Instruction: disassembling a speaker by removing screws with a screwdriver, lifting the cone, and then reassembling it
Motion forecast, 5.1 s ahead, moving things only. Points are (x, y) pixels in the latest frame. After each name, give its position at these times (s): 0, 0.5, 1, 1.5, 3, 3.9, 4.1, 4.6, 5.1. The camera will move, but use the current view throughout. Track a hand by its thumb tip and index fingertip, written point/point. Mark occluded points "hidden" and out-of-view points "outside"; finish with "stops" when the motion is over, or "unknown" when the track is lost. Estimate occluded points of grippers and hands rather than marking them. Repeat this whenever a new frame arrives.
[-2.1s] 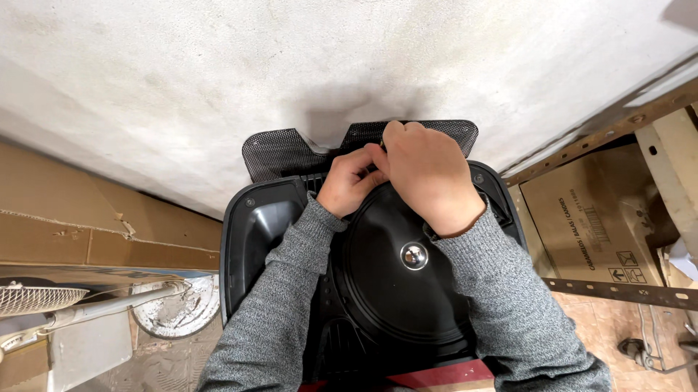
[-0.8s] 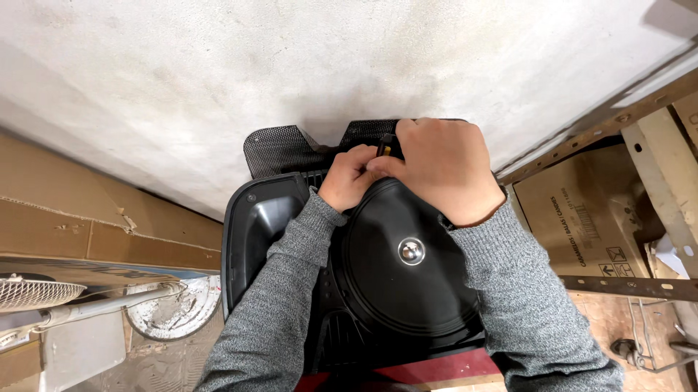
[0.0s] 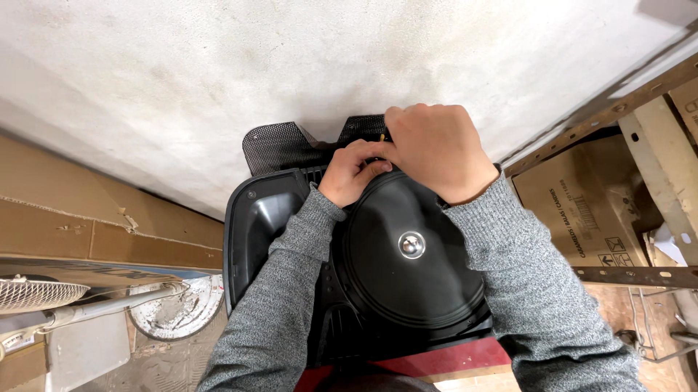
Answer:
right hand: (376, 151)/(407, 139) (374, 134)/(402, 147) (384, 150)/(400, 143) (382, 135)/(409, 152) (390, 143)/(412, 155) (377, 146)/(417, 151) (378, 136)/(407, 155) (387, 142)/(410, 141) (377, 139)/(414, 155)

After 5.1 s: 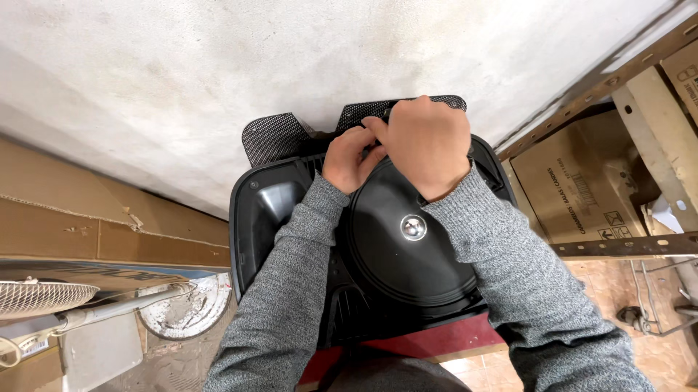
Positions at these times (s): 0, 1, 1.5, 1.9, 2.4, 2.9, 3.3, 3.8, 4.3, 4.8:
right hand: (373, 124)/(410, 138) (380, 115)/(414, 129) (372, 141)/(406, 130) (369, 126)/(407, 133) (370, 149)/(415, 141) (382, 137)/(407, 135) (366, 142)/(407, 135) (384, 131)/(404, 126) (375, 124)/(407, 133) (384, 135)/(398, 129)

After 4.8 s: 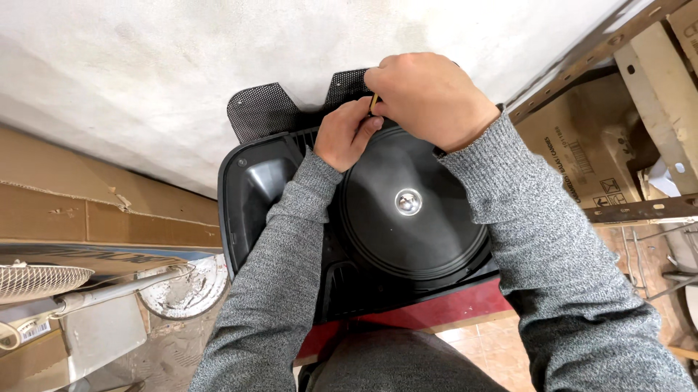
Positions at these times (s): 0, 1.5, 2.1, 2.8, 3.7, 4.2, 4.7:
black and yellow screwdriver: (374, 102) (369, 117) (372, 115) (375, 113) (380, 104) (375, 109) (371, 105)
left hand: (380, 117)/(375, 117) (381, 119)/(374, 124) (377, 119)/(385, 116) (380, 120)/(386, 109) (382, 120)/(383, 104) (380, 120)/(368, 123) (387, 125)/(362, 120)
right hand: (379, 105)/(393, 98) (364, 95)/(396, 98) (365, 97)/(403, 95) (378, 93)/(394, 96) (393, 97)/(390, 96) (364, 90)/(407, 96) (379, 102)/(389, 104)

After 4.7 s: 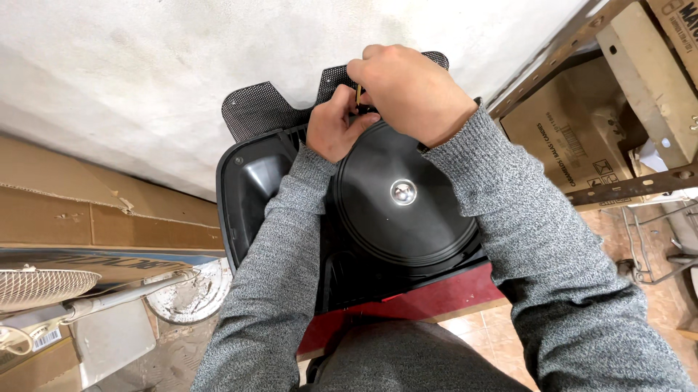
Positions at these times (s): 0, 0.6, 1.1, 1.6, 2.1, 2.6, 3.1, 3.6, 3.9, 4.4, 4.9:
black and yellow screwdriver: (360, 95) (361, 102) (362, 96) (363, 108) (363, 102) (361, 104) (362, 98) (355, 103) (361, 78) (358, 99) (347, 116)
left hand: (377, 114)/(353, 111) (366, 107)/(364, 111) (365, 106)/(374, 96) (368, 112)/(365, 112) (363, 107)/(366, 104) (365, 109)/(365, 105) (367, 109)/(363, 112) (375, 117)/(357, 109) (361, 107)/(362, 110) (369, 112)/(358, 97) (368, 114)/(353, 102)
right hand: (367, 91)/(377, 92) (355, 80)/(388, 82) (387, 83)/(379, 88) (354, 88)/(388, 81) (383, 93)/(369, 99) (359, 85)/(384, 82) (374, 101)/(370, 94) (366, 99)/(366, 103) (377, 98)/(362, 108) (366, 95)/(366, 97) (353, 102)/(347, 103)

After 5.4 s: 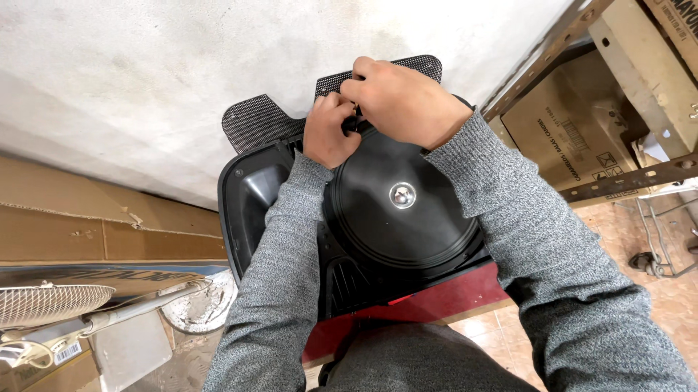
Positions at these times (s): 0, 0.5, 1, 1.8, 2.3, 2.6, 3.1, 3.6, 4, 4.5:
black and yellow screwdriver: (358, 109) (359, 109) (385, 91) (434, 99) (453, 104) (470, 115) (440, 162) (462, 288) (444, 324) (460, 324)
left hand: (347, 130)/(353, 116) (358, 129)/(353, 129) (360, 129)/(365, 123) (366, 124)/(356, 123) (359, 119)/(364, 112) (340, 106)/(349, 96) (352, 113)/(353, 109) (406, 334)/(399, 321) (376, 324)/(368, 328) (366, 306)/(366, 308)
right hand: (366, 103)/(363, 104) (370, 102)/(372, 106) (412, 92)/(412, 95) (456, 100)/(442, 91) (478, 108)/(461, 101) (494, 120)/(478, 108) (463, 166)/(456, 160) (490, 287)/(465, 278) (461, 330)/(446, 316) (477, 329)/(463, 320)

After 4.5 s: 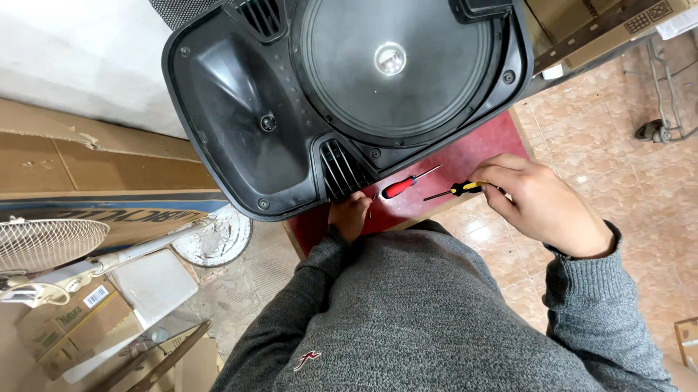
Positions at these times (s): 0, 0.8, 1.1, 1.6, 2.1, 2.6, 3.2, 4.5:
black and yellow screwdriver: (467, 187) (599, 69) outside outside outside outside outside outside
left hand: (368, 205)/(368, 207) (388, 236)/(395, 232) (396, 148)/(401, 122) outside outside outside outside outside
right hand: (486, 189)/(470, 183) (630, 55)/(658, 19) outside outside outside outside outside outside

